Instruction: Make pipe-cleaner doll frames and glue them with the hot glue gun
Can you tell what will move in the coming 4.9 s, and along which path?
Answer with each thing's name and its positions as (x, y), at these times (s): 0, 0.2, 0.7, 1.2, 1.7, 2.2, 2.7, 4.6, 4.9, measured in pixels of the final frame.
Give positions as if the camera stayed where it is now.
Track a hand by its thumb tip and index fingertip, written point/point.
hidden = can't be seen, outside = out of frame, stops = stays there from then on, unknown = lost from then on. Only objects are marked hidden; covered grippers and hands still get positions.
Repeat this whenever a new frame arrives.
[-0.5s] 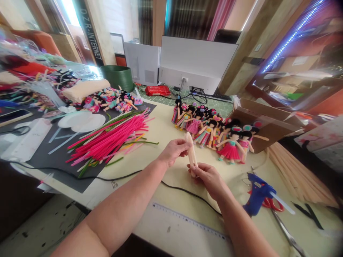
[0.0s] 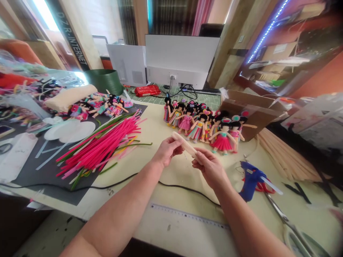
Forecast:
beige pipe cleaners (doll frame): (186, 145) (186, 151) (195, 160) (196, 162) (196, 164) (198, 165) (201, 162) (201, 166) (201, 167)
left hand: (184, 139)/(181, 142) (173, 130)/(173, 129) (202, 160)/(195, 167) (201, 157)/(197, 163) (196, 156)/(197, 150) (199, 155)/(195, 155) (196, 149)/(192, 152) (202, 154)/(205, 151) (203, 156)/(206, 151)
right hand: (197, 152)/(194, 149) (197, 154)/(196, 153) (202, 154)/(200, 148) (203, 153)/(200, 157) (199, 154)/(197, 159) (198, 155)/(201, 163) (204, 153)/(201, 156) (203, 157)/(199, 156) (204, 157)/(204, 157)

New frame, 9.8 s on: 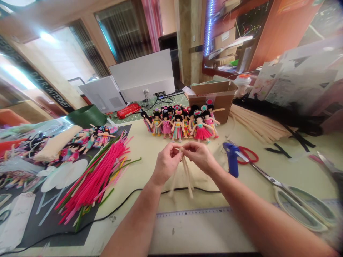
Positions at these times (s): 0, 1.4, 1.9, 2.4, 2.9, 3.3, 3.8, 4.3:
beige pipe cleaners (doll frame): (183, 161) (183, 162) (182, 163) (180, 163) (175, 168) (183, 180) (189, 190) (196, 194)
left hand: (184, 152)/(182, 149) (185, 153)/(182, 149) (183, 149)/(179, 150) (183, 150)/(181, 153) (175, 156)/(174, 160) (181, 170)/(181, 173) (187, 177)/(185, 183) (206, 207)/(193, 183)
right hand: (181, 149)/(182, 152) (181, 149)/(184, 152) (184, 152)/(185, 154) (186, 152)/(183, 155) (185, 158)/(174, 158) (183, 171)/(181, 174) (189, 177)/(189, 180) (194, 179)/(195, 185)

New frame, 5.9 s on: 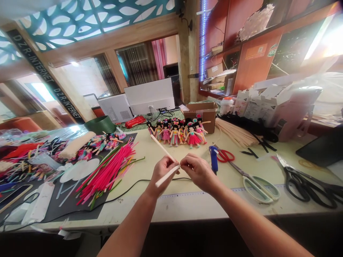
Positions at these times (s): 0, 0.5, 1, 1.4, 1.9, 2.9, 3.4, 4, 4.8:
beige pipe cleaners (doll frame): (177, 166) (180, 168) (176, 163) (181, 170) (181, 173) (185, 175) (188, 177) (187, 178) (176, 146)
left hand: (180, 163)/(177, 164) (183, 163)/(181, 165) (174, 159)/(174, 160) (180, 168)/(181, 169) (181, 172)/(181, 175) (189, 178)/(185, 181) (189, 182)/(186, 186) (189, 182)/(186, 186) (181, 151)/(179, 154)
right hand: (183, 165)/(181, 169) (186, 165)/(185, 168) (183, 160)/(183, 165) (181, 166)/(182, 168) (182, 169)/(183, 171) (189, 160)/(189, 163) (195, 155)/(196, 159) (193, 150)/(196, 155) (172, 144)/(178, 149)

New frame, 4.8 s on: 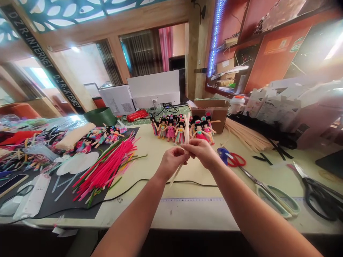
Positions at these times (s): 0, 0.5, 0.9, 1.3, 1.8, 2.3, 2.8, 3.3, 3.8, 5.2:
beige pipe cleaners (doll frame): (185, 147) (186, 143) (186, 144) (186, 145) (187, 148) (189, 147) (190, 147) (182, 146) (182, 148) (178, 150)
left hand: (191, 154)/(188, 156) (187, 151)/(185, 154) (187, 151)/(182, 156) (186, 151)/(183, 156) (186, 153)/(186, 156) (187, 155)/(189, 160) (187, 154)/(187, 161) (183, 151)/(182, 148) (182, 150)/(181, 151) (178, 150)/(178, 151)
right hand: (182, 145)/(188, 150) (181, 144)/(185, 149) (182, 145)/(183, 148) (183, 143)/(183, 147) (185, 144)/(186, 148) (190, 140)/(189, 143) (193, 137)/(192, 141) (180, 146)/(181, 152) (183, 145)/(183, 146) (179, 150)/(179, 150)

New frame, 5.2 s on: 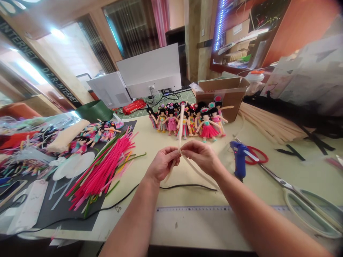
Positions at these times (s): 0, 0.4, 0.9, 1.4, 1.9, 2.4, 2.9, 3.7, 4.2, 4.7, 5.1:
beige pipe cleaners (doll frame): (180, 151) (181, 152) (177, 155) (188, 149) (193, 152) (185, 157) (185, 157) (186, 153) (185, 158) (187, 153) (186, 152)
left hand: (180, 151)/(181, 152) (181, 151)/(176, 151) (175, 148)/(175, 147) (181, 151)/(180, 150) (165, 143)/(168, 144) (187, 154)/(185, 160) (186, 156)/(186, 157) (187, 160)/(186, 158) (187, 151)/(190, 162) (188, 153)/(187, 163) (187, 153)/(187, 160)
right hand: (181, 152)/(183, 151) (180, 151)/(182, 155) (177, 158)/(180, 162) (192, 141)/(195, 145) (192, 147)/(195, 148) (186, 150)/(187, 152) (186, 146)/(189, 148) (190, 142)/(193, 144) (189, 149)/(192, 150) stops

